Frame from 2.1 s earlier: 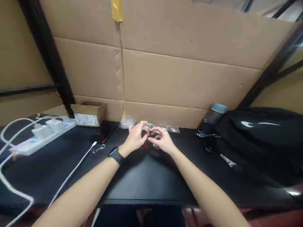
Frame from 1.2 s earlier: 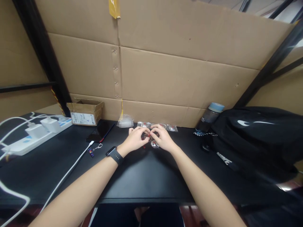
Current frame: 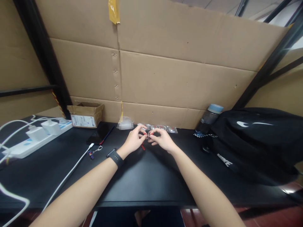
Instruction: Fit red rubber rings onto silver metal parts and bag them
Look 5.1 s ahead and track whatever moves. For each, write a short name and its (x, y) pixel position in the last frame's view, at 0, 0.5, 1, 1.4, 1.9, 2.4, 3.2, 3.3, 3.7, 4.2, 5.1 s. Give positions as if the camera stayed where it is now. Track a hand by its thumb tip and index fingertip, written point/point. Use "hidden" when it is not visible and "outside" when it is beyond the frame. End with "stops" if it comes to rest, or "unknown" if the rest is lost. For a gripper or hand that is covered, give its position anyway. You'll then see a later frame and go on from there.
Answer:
silver metal disc: (146, 136) (148, 136) (149, 136) (149, 135) (153, 133) (155, 133) (161, 132) (160, 134) (160, 139) (159, 146) (159, 142)
silver metal disc with red ring: (150, 136) (150, 136) (150, 136) (150, 135) (154, 133) (156, 133) (163, 132) (162, 134) (161, 139) (160, 146) (161, 142)
small clear plastic bag: hidden hidden hidden hidden hidden (122, 123) (156, 138) (155, 139) (154, 141) (154, 141) (153, 138)
red rubber ring: (144, 134) (146, 135) (147, 135) (147, 135) (151, 135) (152, 134) hidden hidden hidden hidden hidden
left hand: (147, 135)/(147, 129) (148, 136)/(147, 130) (148, 136)/(147, 131) (149, 136)/(148, 131) (122, 125)/(122, 122) (121, 125)/(121, 125) (150, 142)/(154, 141) (150, 143)/(154, 141) (149, 142)/(152, 141) (148, 142)/(150, 144) (150, 152)/(154, 148)
right hand: (149, 136)/(150, 135) (150, 135)/(148, 130) (150, 136)/(148, 130) (149, 139)/(147, 130) (153, 137)/(152, 130) (154, 136)/(153, 129) (161, 136)/(158, 129) (161, 137)/(157, 130) (161, 145)/(156, 135) (160, 152)/(158, 148) (159, 151)/(158, 144)

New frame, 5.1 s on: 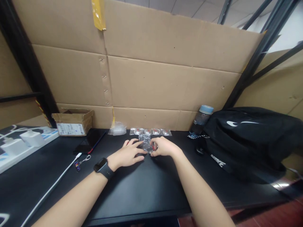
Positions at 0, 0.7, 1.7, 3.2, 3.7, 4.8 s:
silver metal disc: (152, 146) (149, 144) hidden (144, 142) (142, 139) hidden
silver metal disc with red ring: (154, 146) (150, 144) hidden (145, 142) (143, 139) hidden
left hand: (143, 157)/(147, 153) (141, 159)/(148, 155) (135, 147)/(140, 144) (138, 143)/(138, 144) (137, 141)/(137, 143) (133, 154)/(135, 153)
right hand: (152, 156)/(151, 148) (152, 149)/(147, 143) (152, 146)/(149, 143) (147, 147)/(145, 140) (146, 141)/(147, 136) (158, 143)/(157, 138)

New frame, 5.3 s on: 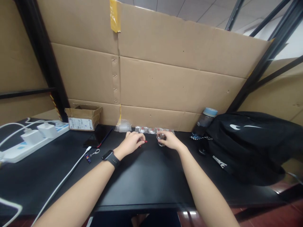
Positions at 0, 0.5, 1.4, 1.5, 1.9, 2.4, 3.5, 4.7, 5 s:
silver metal disc: (161, 140) (147, 135) (147, 134) (147, 134) (146, 135) (152, 149) stops
silver metal disc: hidden hidden hidden hidden hidden hidden (160, 140) (149, 135) (148, 135)
red rubber ring: (145, 142) (144, 135) (146, 135) (146, 135) (147, 135) (154, 148) (153, 151) stops
red rubber ring: hidden hidden hidden hidden hidden (139, 144) (143, 146) (146, 136) (146, 135)
left hand: (144, 141)/(144, 142) (145, 136)/(146, 137) (145, 135)/(146, 134) (145, 135)/(146, 135) (144, 133)/(146, 133) (138, 138)/(139, 139) (142, 146)/(141, 147) (146, 136)/(147, 135) (145, 136)/(146, 135)
right hand: (159, 141)/(156, 136) (146, 142)/(148, 131) (146, 140)/(149, 133) (146, 139)/(149, 134) (148, 136)/(148, 138) (152, 145)/(153, 146) (160, 144)/(159, 138) (149, 143)/(150, 132) (149, 142)/(151, 133)

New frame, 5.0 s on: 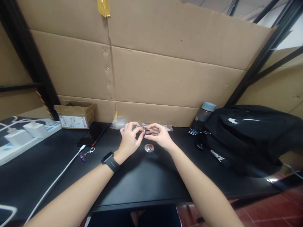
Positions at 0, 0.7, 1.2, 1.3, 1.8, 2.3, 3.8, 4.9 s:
silver metal disc: (149, 148) (149, 148) (149, 148) (149, 148) (146, 140) (144, 132) (154, 130) (162, 137)
silver metal disc: (145, 131) (145, 130) (142, 136) (142, 137) (142, 132) (142, 133) (152, 130) (160, 136)
small clear plastic bag: hidden hidden hidden hidden hidden hidden (121, 122) (150, 141)
left hand: (143, 132)/(143, 132) (143, 130)/(143, 130) (146, 137)/(146, 136) (145, 135)/(145, 135) (140, 132)/(140, 134) (142, 132)/(143, 133) (124, 130)/(126, 126) (153, 156)/(155, 151)
right hand: (146, 138)/(148, 130) (146, 131)/(146, 133) (146, 133)/(146, 135) (146, 134)/(147, 134) (150, 140)/(150, 141) (145, 134)/(146, 127) (151, 133)/(151, 125) (161, 143)/(155, 135)

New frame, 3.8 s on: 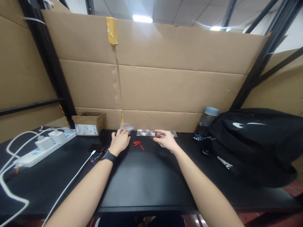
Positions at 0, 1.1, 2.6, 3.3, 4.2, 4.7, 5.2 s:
silver metal disc: (156, 136) (164, 142) (154, 144) (153, 144) (151, 144) (159, 135) hidden
silver metal disc: (155, 136) (162, 142) (154, 144) (151, 144) (151, 144) (159, 135) hidden
small clear plastic bag: (126, 129) (153, 147) (149, 146) (151, 144) (151, 143) (159, 135) (159, 133)
left hand: (129, 136)/(131, 133) (156, 162)/(159, 157) (145, 153)/(151, 157) (146, 146)/(145, 149) (148, 146)/(148, 147) (145, 140)/(145, 139) (149, 151)/(152, 149)
right hand: (154, 139)/(154, 132) (163, 149)/(157, 141) (154, 150)/(152, 141) (157, 147)/(159, 149) (155, 146)/(151, 145) (163, 137)/(162, 130) (163, 134)/(160, 133)

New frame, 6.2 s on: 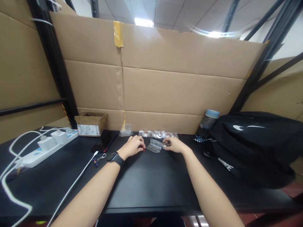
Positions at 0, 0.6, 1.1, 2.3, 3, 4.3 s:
silver metal disc: (166, 144) (154, 136) (150, 138) (151, 144) (155, 164) (155, 164)
red rubber ring: (144, 149) (146, 137) (149, 138) (154, 142) (157, 163) (157, 163)
red rubber ring: hidden hidden hidden hidden (141, 145) (147, 143)
left hand: (143, 149)/(145, 150) (147, 137)/(147, 137) (148, 139)/(149, 138) (152, 146)/(153, 141) (139, 147)/(139, 146) (146, 142)/(146, 144)
right hand: (165, 149)/(163, 143) (154, 141)/(155, 132) (149, 144)/(151, 135) (156, 140)/(155, 141) (161, 146)/(159, 144) (165, 147)/(162, 141)

